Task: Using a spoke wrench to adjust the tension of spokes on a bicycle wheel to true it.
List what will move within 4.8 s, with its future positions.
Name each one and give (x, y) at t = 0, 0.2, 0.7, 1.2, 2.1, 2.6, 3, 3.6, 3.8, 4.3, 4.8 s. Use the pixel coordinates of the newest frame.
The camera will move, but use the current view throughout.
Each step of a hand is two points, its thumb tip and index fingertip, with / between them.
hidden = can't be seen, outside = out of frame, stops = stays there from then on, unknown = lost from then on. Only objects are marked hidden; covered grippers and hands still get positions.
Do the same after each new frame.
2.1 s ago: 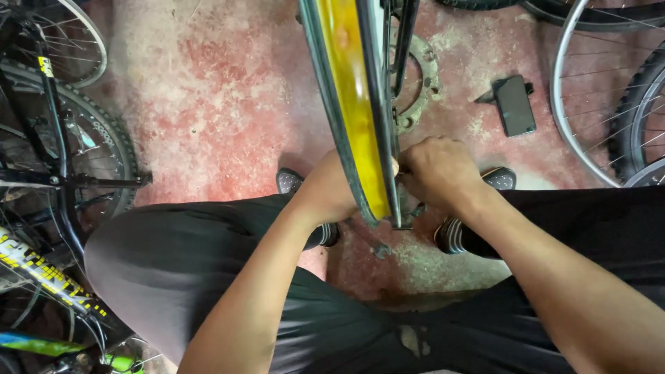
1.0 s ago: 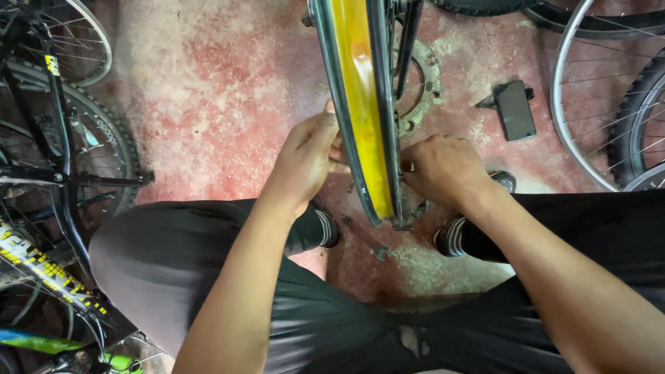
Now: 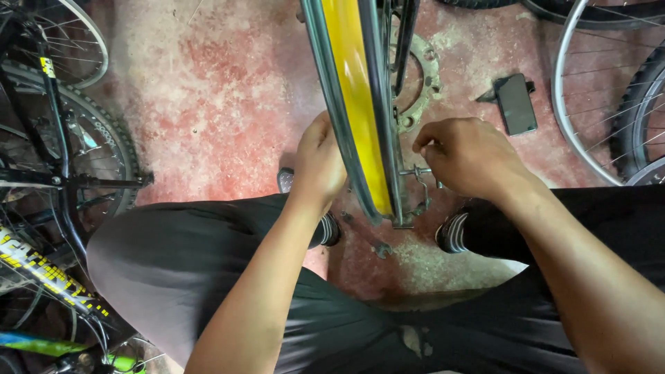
metal T-handle gauge screw: (418, 171) (413, 172) (406, 171) (403, 167) stops
left hand: (345, 109)/(357, 116) (368, 139)/(362, 138) (376, 153)/(368, 156) (371, 157)/(364, 164) (365, 163)/(356, 177) (358, 156)/(344, 154) (346, 180)/(344, 170) (341, 154)/(330, 151) (355, 153)/(348, 153) (359, 149)/(350, 156) (348, 151)/(346, 155)
right hand: (428, 152)/(423, 149) (422, 173)/(416, 168) (409, 172)/(410, 171) (409, 168)/(410, 165) stops

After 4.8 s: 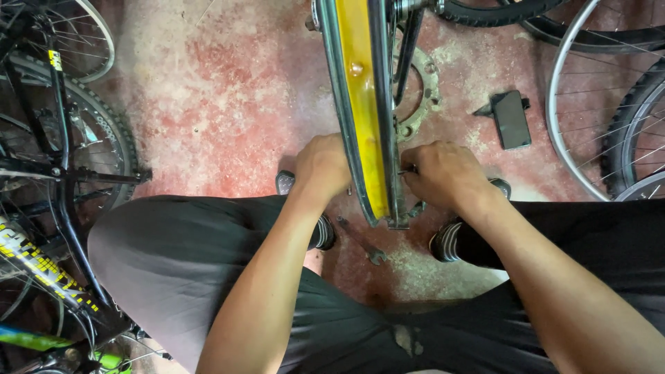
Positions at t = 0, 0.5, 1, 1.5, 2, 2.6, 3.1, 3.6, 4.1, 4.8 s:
bicycle wheel with yellow rim tape: (364, 109) (366, 107) (360, 107) (359, 106) (361, 106) (369, 110) (378, 111) (383, 112) (385, 111) (391, 110)
metal T-handle gauge screw: (405, 171) (405, 173) (405, 173) (407, 173) (403, 173) (419, 172) (423, 171) (425, 172) (426, 171) hidden
left hand: (352, 153)/(350, 157) (371, 176)/(365, 177) (366, 133)/(357, 131) (365, 122)/(361, 133) (360, 116)/(363, 135) (353, 115)/(370, 122) (334, 94)/(355, 123) (338, 96)/(357, 117) (350, 94)/(364, 109) (330, 89)/(357, 112)
right hand: (407, 173)/(406, 172) (407, 174)/(407, 172) (405, 178)/(403, 172) (407, 177)/(406, 165) (406, 164)/(405, 157) (425, 140)/(421, 140) (428, 150)/(431, 153) (424, 139)/(440, 167) (426, 158)/(431, 154) (417, 167)/(438, 172)

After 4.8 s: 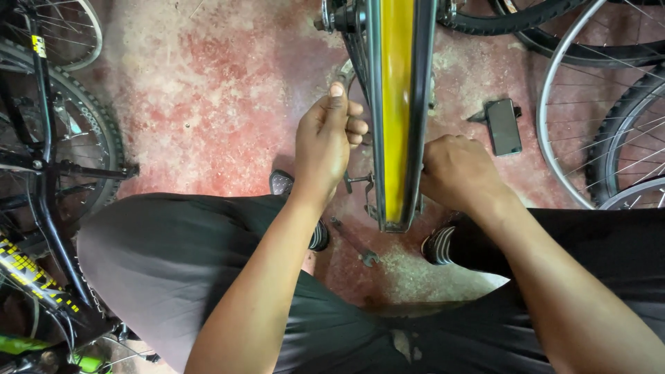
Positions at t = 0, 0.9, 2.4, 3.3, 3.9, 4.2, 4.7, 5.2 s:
left hand: (336, 87)/(361, 112) (355, 149)/(349, 158) (366, 135)/(378, 153) (351, 115)/(359, 108) (342, 97)/(363, 139) (343, 99)/(362, 119) (348, 105)/(361, 124) (350, 101)/(363, 121)
right hand: (415, 169)/(436, 175) (430, 162)/(427, 160) (430, 164)/(438, 170) (429, 148)/(443, 157) (425, 144)/(444, 158) (425, 134)/(436, 143) (429, 138)/(434, 148) (431, 145)/(442, 155)

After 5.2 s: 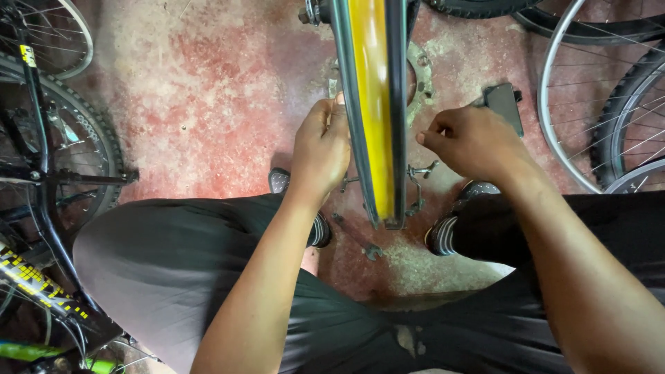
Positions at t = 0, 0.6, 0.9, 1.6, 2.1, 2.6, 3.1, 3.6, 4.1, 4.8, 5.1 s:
bicycle wheel with yellow rim tape: (374, 111) (372, 111) (373, 111) (372, 109) (369, 109) (367, 109) (364, 109) stops
left hand: (338, 97)/(354, 117) (341, 94)/(356, 122) (339, 99)/(355, 123) (332, 80)/(348, 115) (327, 83)/(345, 112) (328, 84)/(343, 118) (328, 84)/(343, 119) (326, 86)/(345, 121) (346, 104)/(362, 115) (322, 86)/(352, 117) (329, 91)/(353, 122)
right hand: (426, 137)/(438, 147) (434, 156)/(439, 149) (432, 141)/(439, 140) (411, 144)/(418, 142) (414, 145)/(423, 146) (426, 143)/(437, 146) (426, 150)/(433, 149) (427, 148)/(433, 144) stops

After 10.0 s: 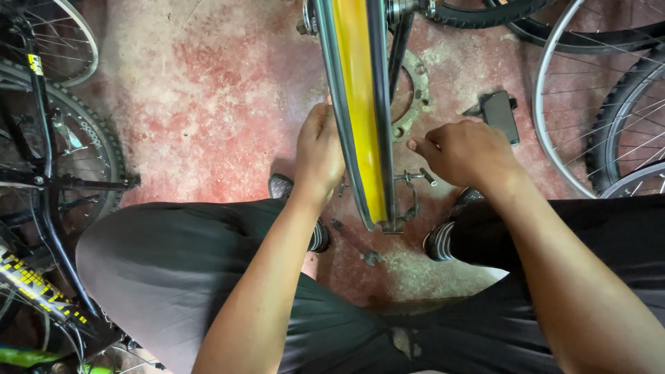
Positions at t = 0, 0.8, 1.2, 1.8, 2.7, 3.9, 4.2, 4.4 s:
left hand: (330, 99)/(349, 127) (335, 97)/(350, 117) (344, 103)/(364, 116) (318, 86)/(350, 121) (322, 91)/(346, 121) (340, 97)/(357, 101) (344, 101)/(356, 102) (348, 97)/(353, 101)
right hand: (416, 141)/(431, 158) (409, 140)/(425, 172) (415, 117)/(435, 155) (411, 135)/(434, 158) (419, 146)/(431, 136) (401, 148)/(400, 145) stops

